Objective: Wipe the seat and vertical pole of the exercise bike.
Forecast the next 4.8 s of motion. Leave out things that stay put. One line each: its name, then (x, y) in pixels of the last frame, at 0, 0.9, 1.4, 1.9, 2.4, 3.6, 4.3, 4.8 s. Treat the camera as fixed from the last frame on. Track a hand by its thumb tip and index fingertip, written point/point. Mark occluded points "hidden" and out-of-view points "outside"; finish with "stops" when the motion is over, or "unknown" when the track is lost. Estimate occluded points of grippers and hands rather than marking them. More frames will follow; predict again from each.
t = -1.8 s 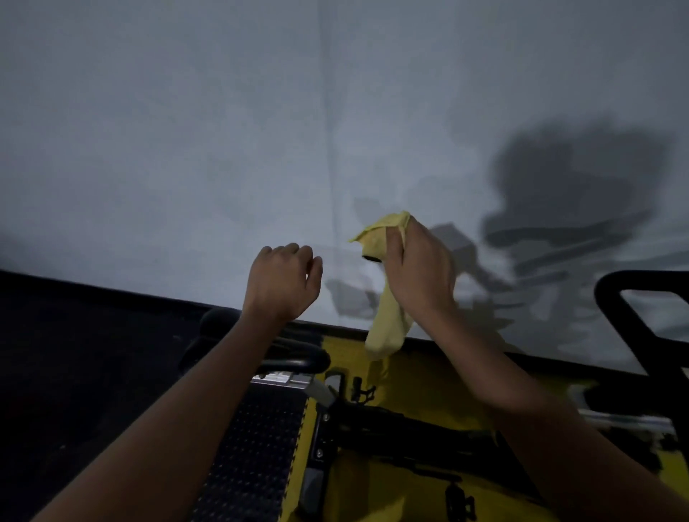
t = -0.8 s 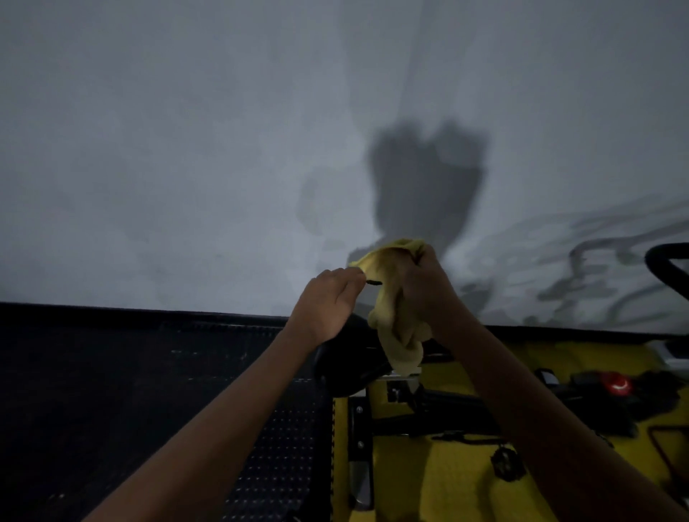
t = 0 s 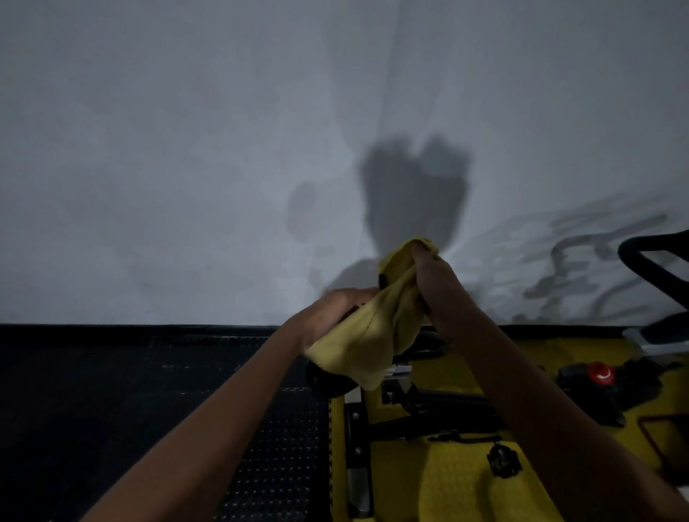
yellow cleaning cloth: (379, 323) (370, 363) (366, 361) (364, 361) (365, 357) (364, 349) (360, 356) (367, 356)
left hand: (378, 296)/(383, 319) (357, 333)/(354, 328) (355, 313)/(348, 330) (350, 331)/(346, 316) (345, 331)/(339, 314) (357, 330)/(338, 314) (361, 311)/(343, 326) (368, 319)/(357, 329)
right hand: (413, 241)/(403, 256) (393, 330)/(397, 327) (381, 315)/(381, 332) (386, 330)/(384, 330) (397, 332)/(391, 329) (405, 318)/(411, 341) (405, 316)/(417, 345) (407, 317)/(417, 345)

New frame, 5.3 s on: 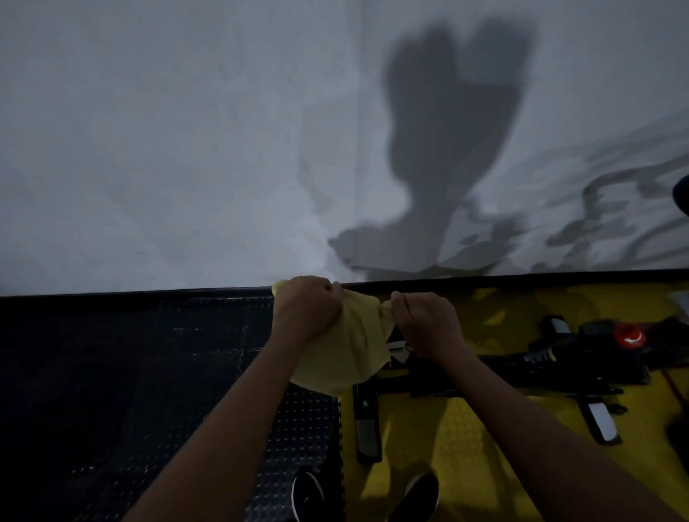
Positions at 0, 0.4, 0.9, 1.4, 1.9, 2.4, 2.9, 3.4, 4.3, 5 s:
yellow cleaning cloth: (342, 339) (336, 324) (341, 324) (338, 333) (340, 331) (342, 329) (335, 332) (339, 330) (342, 329) (323, 332)
left hand: (331, 280)/(321, 302) (322, 290)/(318, 294) (326, 300)/(323, 298) (323, 286)/(318, 301) (325, 285)/(316, 300) (322, 286)/(316, 301) (318, 285)/(315, 294) (322, 298)/(298, 283) (314, 300)/(284, 295) (330, 323)/(304, 371)
right hand: (400, 294)/(408, 321) (400, 291)/(403, 312) (400, 291)/(400, 312) (400, 291)/(407, 321) (393, 291)/(405, 323) (394, 291)/(406, 321) (389, 293)/(406, 323) (389, 294)/(400, 317) (389, 296)/(388, 315) (390, 296)/(371, 301)

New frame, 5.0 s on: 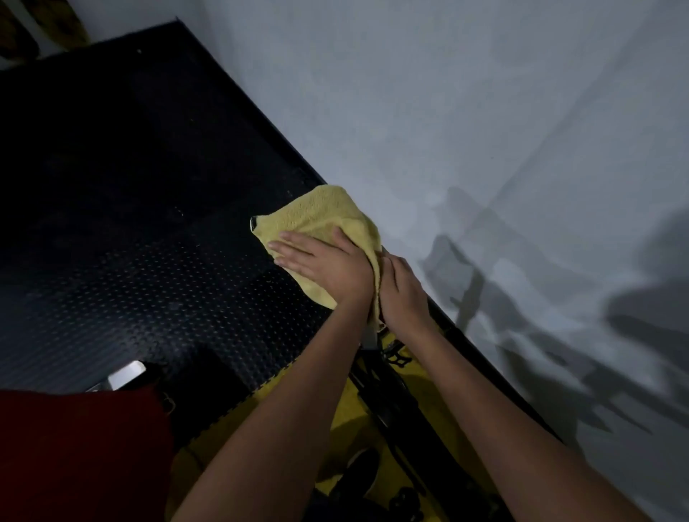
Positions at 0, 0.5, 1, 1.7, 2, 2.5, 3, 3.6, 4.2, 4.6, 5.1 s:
yellow cleaning cloth: (321, 231) (326, 223) (320, 226) (308, 231) (314, 220) (314, 229) (320, 232) (317, 231) (318, 229) (328, 246) (324, 247)
left hand: (331, 230)/(283, 238) (277, 201)/(274, 213) (302, 218)/(270, 246) (295, 228)/(281, 258) (264, 195)/(275, 209) (290, 218)/(279, 250) (318, 237)/(301, 264) (327, 241)/(303, 265) (290, 220)/(263, 243) (300, 219)/(248, 205) (337, 249)/(321, 223)
right hand: (388, 257)/(375, 251) (385, 258)/(373, 250) (387, 259)/(371, 260) (390, 262)/(374, 262) (388, 259)/(375, 252) (385, 260)/(371, 257) (390, 262)/(373, 267) (388, 263)/(373, 267) (387, 261)/(378, 254) (387, 261)/(377, 255) (388, 262)/(374, 271)

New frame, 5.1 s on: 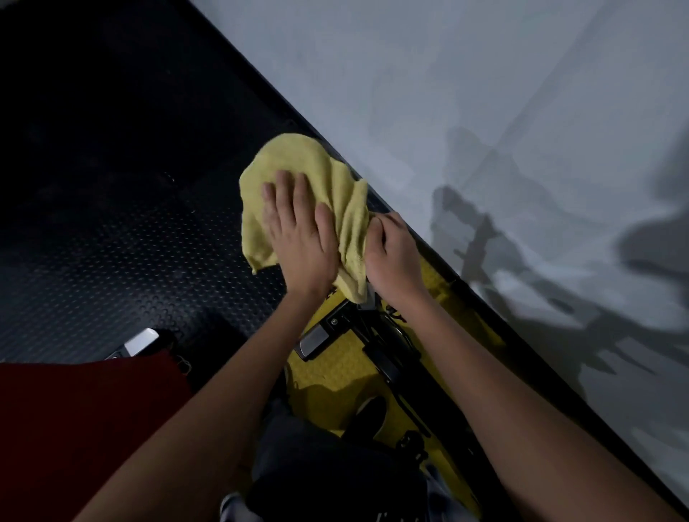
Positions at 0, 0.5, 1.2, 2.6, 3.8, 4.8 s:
yellow cleaning cloth: (305, 207) (306, 193) (304, 205) (296, 207) (297, 205) (302, 199)
left hand: (319, 208)/(299, 179) (317, 203)/(293, 170) (335, 220)/(306, 189) (294, 204)/(253, 214) (305, 193)/(274, 172) (303, 160)/(287, 158)
right hand: (375, 219)/(361, 229) (376, 217)/(362, 231) (377, 219)/(364, 236) (376, 217)/(358, 222) (377, 217)/(362, 222) (377, 218)/(364, 211)

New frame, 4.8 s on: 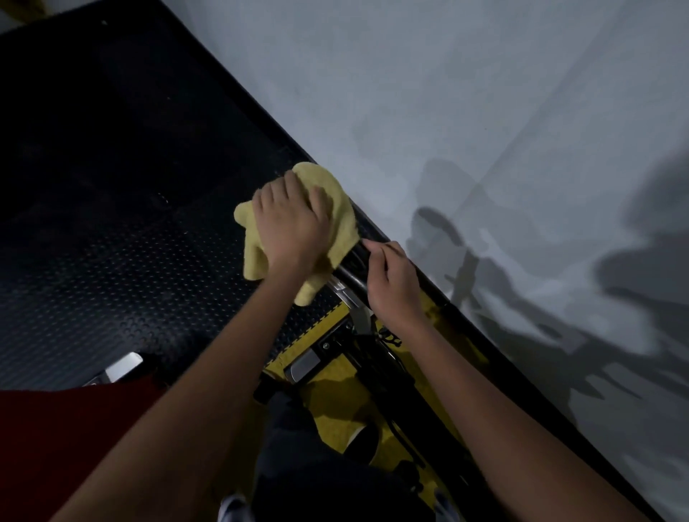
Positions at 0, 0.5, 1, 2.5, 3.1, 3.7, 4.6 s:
yellow cleaning cloth: (305, 226) (307, 225) (304, 233) (300, 216) (296, 219) (310, 254) (312, 230)
left hand: (307, 190)/(290, 188) (299, 163)/(289, 201) (304, 163)/(291, 203) (271, 204)/(247, 214) (285, 169)/(278, 199) (349, 248)/(293, 242) (327, 182)/(329, 183)
right hand: (377, 247)/(364, 239) (377, 247)/(362, 238) (376, 246)/(362, 239) (377, 246)/(361, 238) (376, 247)/(362, 237) (379, 247)/(362, 256) (351, 228)/(358, 217)

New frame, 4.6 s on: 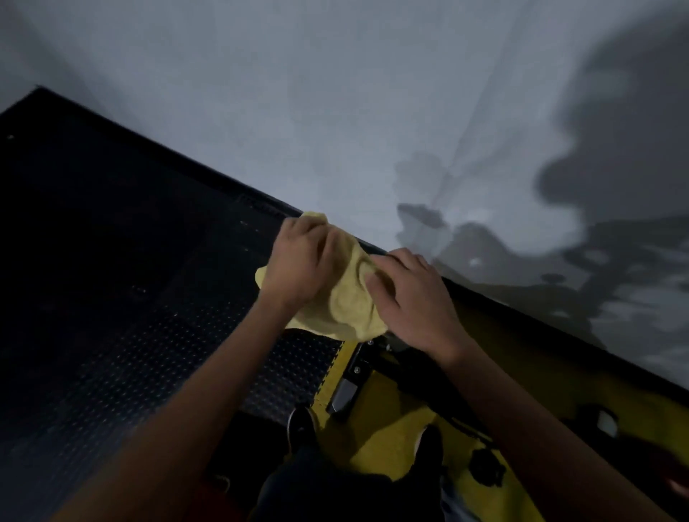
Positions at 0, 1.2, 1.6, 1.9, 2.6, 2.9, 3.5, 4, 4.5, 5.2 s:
yellow cleaning cloth: (334, 285) (342, 286) (352, 295) (346, 291) (333, 282) (374, 300) (393, 314) (381, 309) (370, 298) (369, 307)
left hand: (331, 235)/(329, 233) (350, 224)/(346, 241) (351, 208)/(356, 238) (349, 204)/(352, 238) (348, 212)/(349, 237) (349, 215)/(353, 239) (344, 212)/(344, 239) (331, 219)/(335, 237) (332, 217)/(341, 232) (331, 217)/(335, 232)
right hand: (374, 272)/(372, 257) (375, 280)/(391, 281) (382, 279)/(406, 274) (351, 251)/(382, 255) (343, 265)/(372, 258) (400, 274)/(409, 293) (425, 285)/(432, 308) (405, 268)/(405, 296) (391, 283)/(393, 298) (399, 264)/(394, 295)

